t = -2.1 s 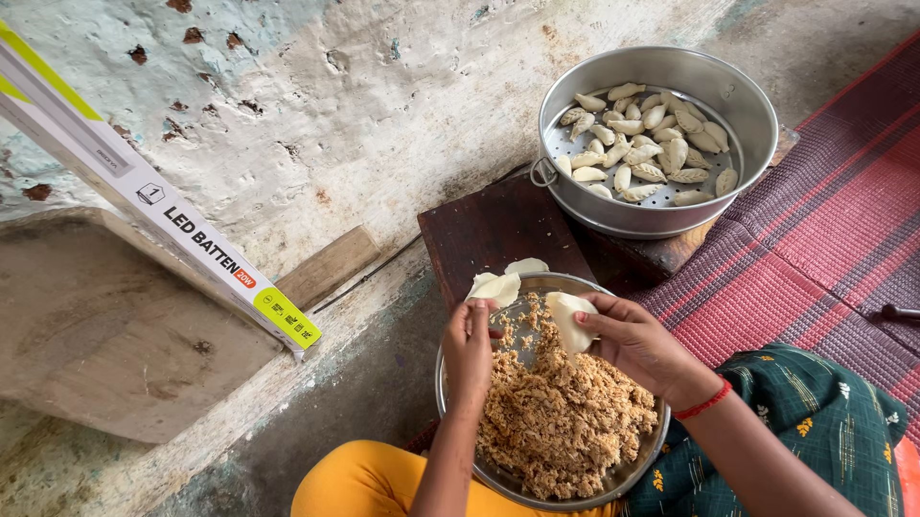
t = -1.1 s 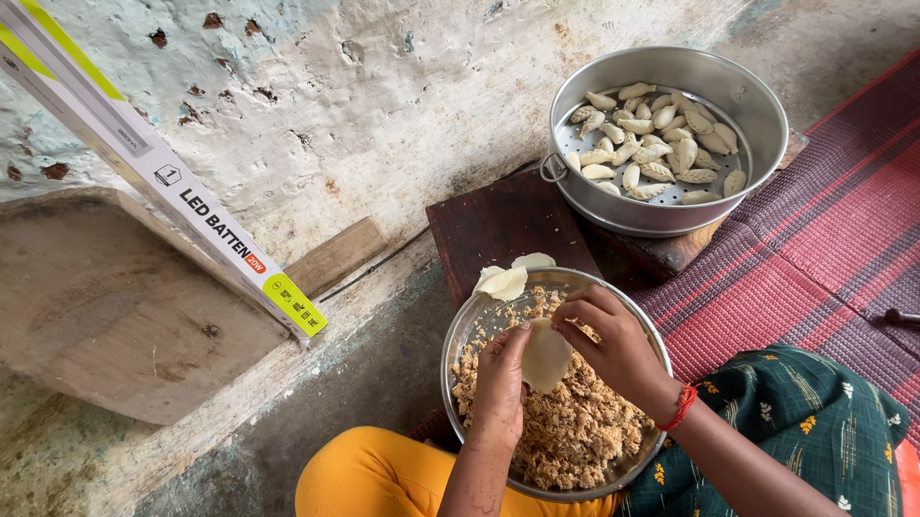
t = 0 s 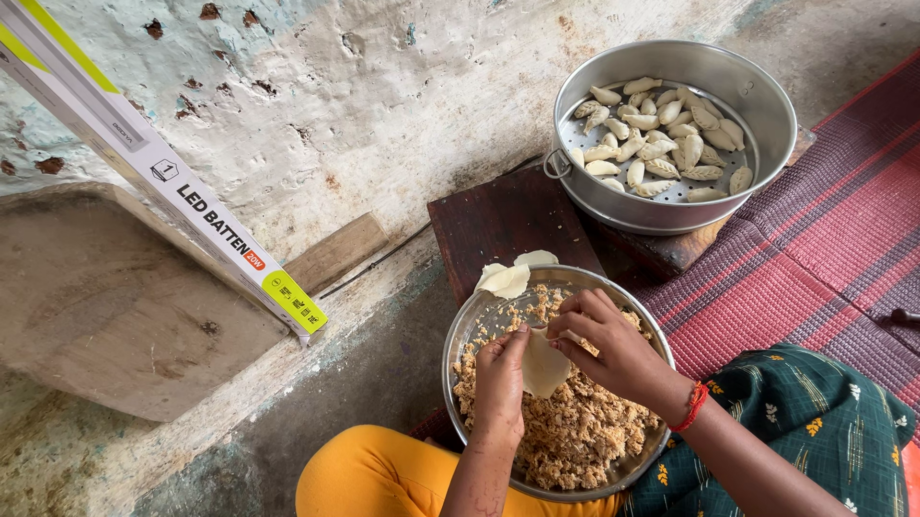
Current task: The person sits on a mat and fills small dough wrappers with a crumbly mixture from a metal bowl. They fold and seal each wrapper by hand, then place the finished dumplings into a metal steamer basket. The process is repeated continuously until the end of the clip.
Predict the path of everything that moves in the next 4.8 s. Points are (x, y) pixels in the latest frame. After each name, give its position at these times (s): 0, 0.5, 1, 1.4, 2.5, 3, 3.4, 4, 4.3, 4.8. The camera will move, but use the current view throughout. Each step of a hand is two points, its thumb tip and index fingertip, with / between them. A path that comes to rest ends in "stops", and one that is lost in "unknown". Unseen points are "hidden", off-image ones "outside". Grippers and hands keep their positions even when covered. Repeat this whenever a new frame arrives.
dough wrapper (dumpling): (543, 363) (546, 364) (547, 376) (522, 357) (506, 335) (520, 350) (524, 347) (514, 337) (475, 325) (467, 334)
dough wrapper (dumpling): hidden hidden hidden hidden hidden hidden hidden (536, 364) (591, 304) (548, 270)
round dough wrapper: hidden hidden hidden (541, 347) (546, 268) (546, 268) (546, 268) (546, 268) (546, 268) hidden
left hand: (521, 325)/(539, 339) (526, 325)/(546, 339) (534, 339)/(546, 356) (498, 321)/(513, 334) (484, 319)/(490, 314) (512, 328)/(529, 336) (512, 326)/(521, 332) (488, 323)/(500, 324) (444, 315)/(469, 306) (468, 325)/(473, 306)
right hand: (557, 347)/(554, 337) (556, 345)/(556, 333) (552, 362)/(547, 346) (558, 367)/(555, 354) (521, 334)/(507, 309) (532, 352)/(540, 336) (541, 349)/(540, 330) (559, 372)/(556, 361) (580, 282)/(575, 272) (500, 351)/(508, 315)

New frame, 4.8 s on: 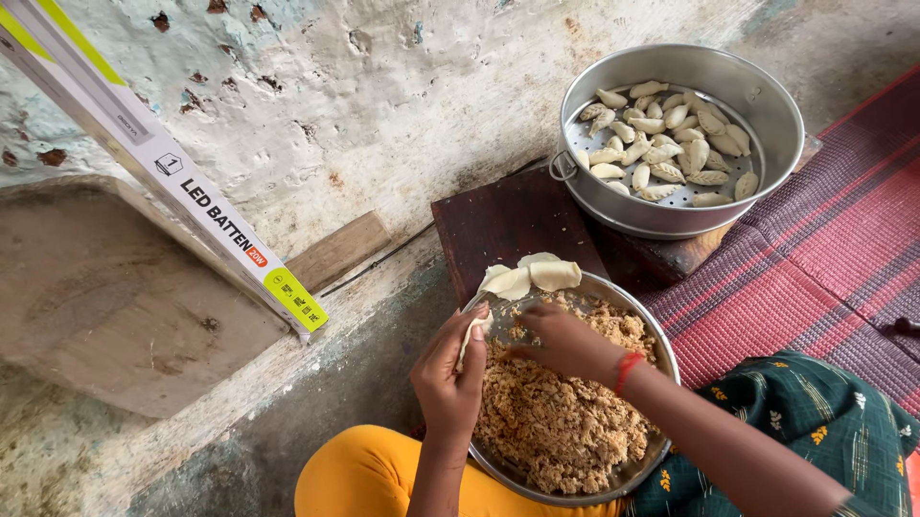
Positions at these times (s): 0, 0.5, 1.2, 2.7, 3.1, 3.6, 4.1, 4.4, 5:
dough wrapper (dumpling): (473, 337) (460, 358) (469, 362) (507, 350) (533, 355) (536, 358) (539, 361) (534, 362) (542, 363)
left hand: (474, 329)/(479, 310) (434, 343)/(450, 334) (446, 352)/(461, 334) (481, 331)/(498, 321) (506, 328)/(528, 336) (515, 335)/(536, 342) (523, 343)/(533, 353) (523, 343)/(540, 354) (540, 349)/(554, 340)
right hand: (504, 354)/(512, 318) (505, 413)/(500, 377) (522, 357)/(507, 334) (537, 327)/(531, 315) (533, 359)/(516, 344) (547, 361)/(543, 356) (545, 376)/(539, 357) (539, 379)/(541, 365) (573, 363)/(565, 350)

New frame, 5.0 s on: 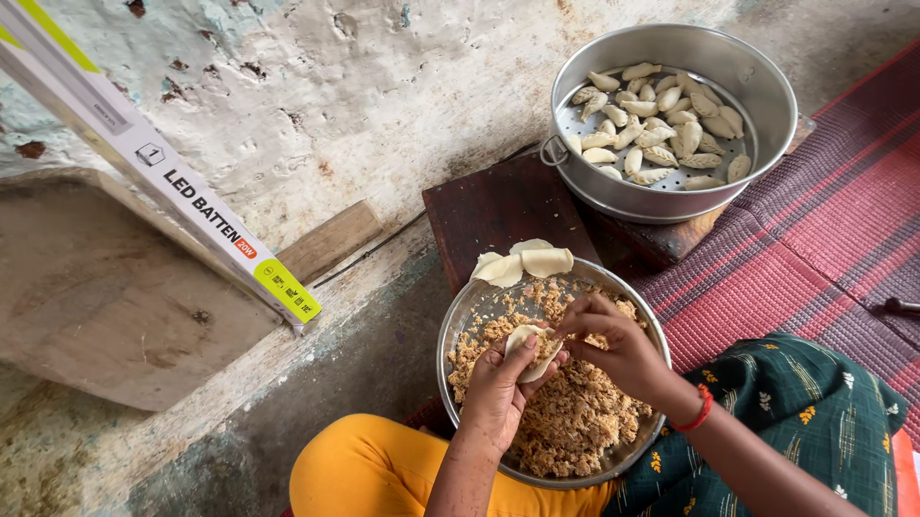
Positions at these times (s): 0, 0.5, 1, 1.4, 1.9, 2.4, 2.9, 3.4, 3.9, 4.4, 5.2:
dough wrapper (dumpling): (532, 352) (535, 359) (543, 371) (537, 374) (542, 381) (543, 381) (536, 372) (543, 379) (541, 375) (541, 379) (545, 386)
left hand: (530, 338)/(544, 329) (539, 348)/(547, 338) (551, 366)/(551, 356) (535, 359)/(540, 351) (554, 374)/(555, 352) (550, 371)/(556, 361) (543, 361)/(551, 351) (544, 374)/(559, 356) (547, 365)/(556, 348) (543, 373)/(557, 353) (547, 390)/(557, 370)
right hand: (563, 352)/(555, 339) (562, 347)/(555, 346) (558, 357)/(557, 350) (566, 368)/(556, 360) (565, 372)/(564, 356) (562, 369)/(559, 359) (561, 381)/(554, 358) (566, 370)/(562, 361) (560, 379)/(555, 360) (559, 382)/(558, 362) (557, 391)/(552, 372)

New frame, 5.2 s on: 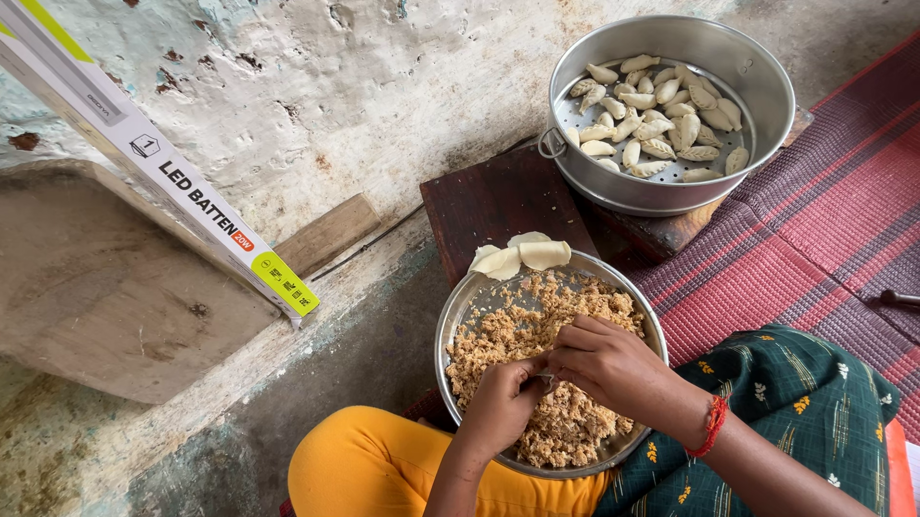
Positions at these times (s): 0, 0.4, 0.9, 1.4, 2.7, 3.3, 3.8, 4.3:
dough wrapper (dumpling): (545, 378) (547, 377) (543, 376) (538, 377) (532, 355) (535, 357) (559, 326) (628, 107)
left hand: (547, 381)/(557, 362) (549, 378)/(558, 358) (545, 379)/(548, 332) (537, 371)/(540, 330) (505, 330)/(543, 351) (512, 331)/(539, 361) (502, 331)/(546, 337) (497, 340)/(543, 349)
right hand: (557, 382)/(552, 363) (558, 389)/(555, 365) (555, 389)/(549, 368) (552, 392)/(546, 366) (546, 369)/(548, 351) (548, 364)/(545, 346) (568, 321)/(558, 322) (565, 240)/(579, 242)

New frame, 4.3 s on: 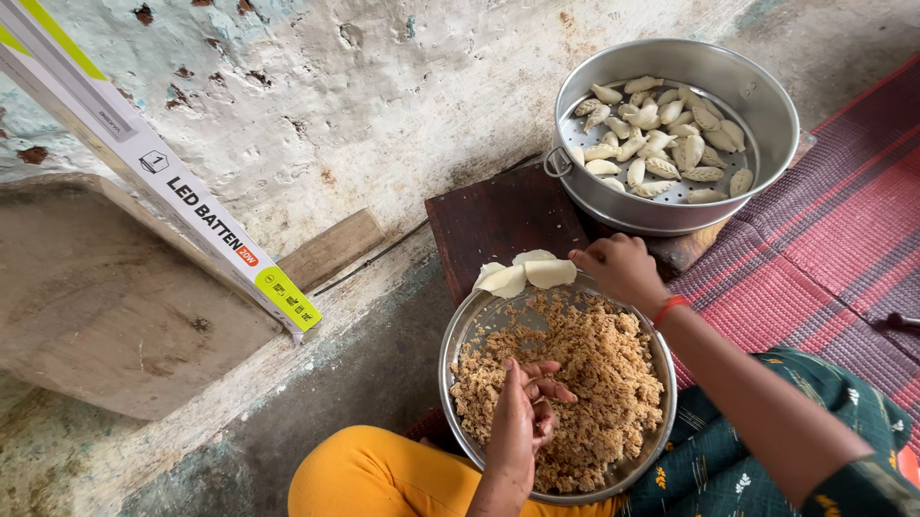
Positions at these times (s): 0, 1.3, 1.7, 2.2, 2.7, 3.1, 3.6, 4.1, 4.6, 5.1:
dough wrapper (dumpling): (551, 273) (484, 372) (478, 360) (456, 363) (493, 367) (516, 377) (524, 379) (524, 378) (536, 367) (535, 385)
left hand: (508, 361)/(554, 371) (465, 352)/(479, 349) (458, 350)/(469, 344) (446, 356)/(453, 349) (467, 348)/(489, 339) (483, 348)/(512, 351) (514, 354)/(531, 357) (511, 361)/(530, 363) (521, 356)/(538, 350) (537, 371)/(546, 358)
right hand: (575, 258)/(589, 259) (505, 364)/(489, 336) (497, 366)/(496, 362) (510, 333)/(505, 326) (523, 320)/(515, 309) (523, 383)/(505, 358) (536, 379)/(533, 369) (535, 378)/(524, 363) (564, 351)/(557, 342) (569, 376)/(561, 373)

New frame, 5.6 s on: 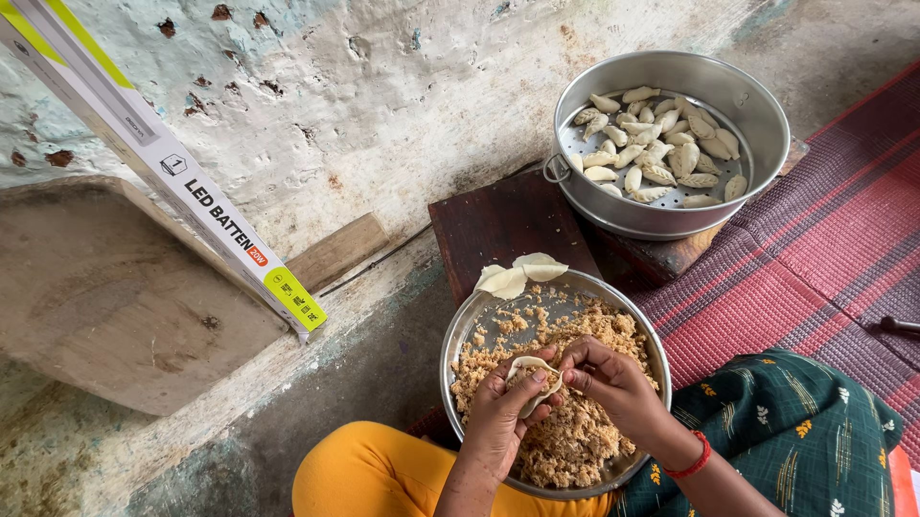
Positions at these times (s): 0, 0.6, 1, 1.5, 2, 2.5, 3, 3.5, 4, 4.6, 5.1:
dough wrapper (dumpling): (533, 382) (541, 397) (540, 393) (543, 393) (541, 390) (547, 393) (543, 393) (548, 393) (549, 396) (546, 391) (544, 386)
left hand: (542, 375)/(548, 357) (548, 383)/(552, 375) (543, 384)/(548, 377) (550, 390)/(550, 374) (548, 378)/(557, 365) (546, 384)/(560, 372) (550, 384)/(565, 371) (543, 385)/(558, 371) (552, 398)/(568, 382) (543, 388)/(543, 347) (544, 385)/(553, 346)
right hand: (566, 374)/(560, 375) (569, 382)/(565, 377) (567, 395)/(559, 378) (566, 382)/(566, 372) (567, 390)/(558, 374) (568, 387)/(559, 375) (564, 393)/(561, 377) (559, 403)/(555, 371) stops

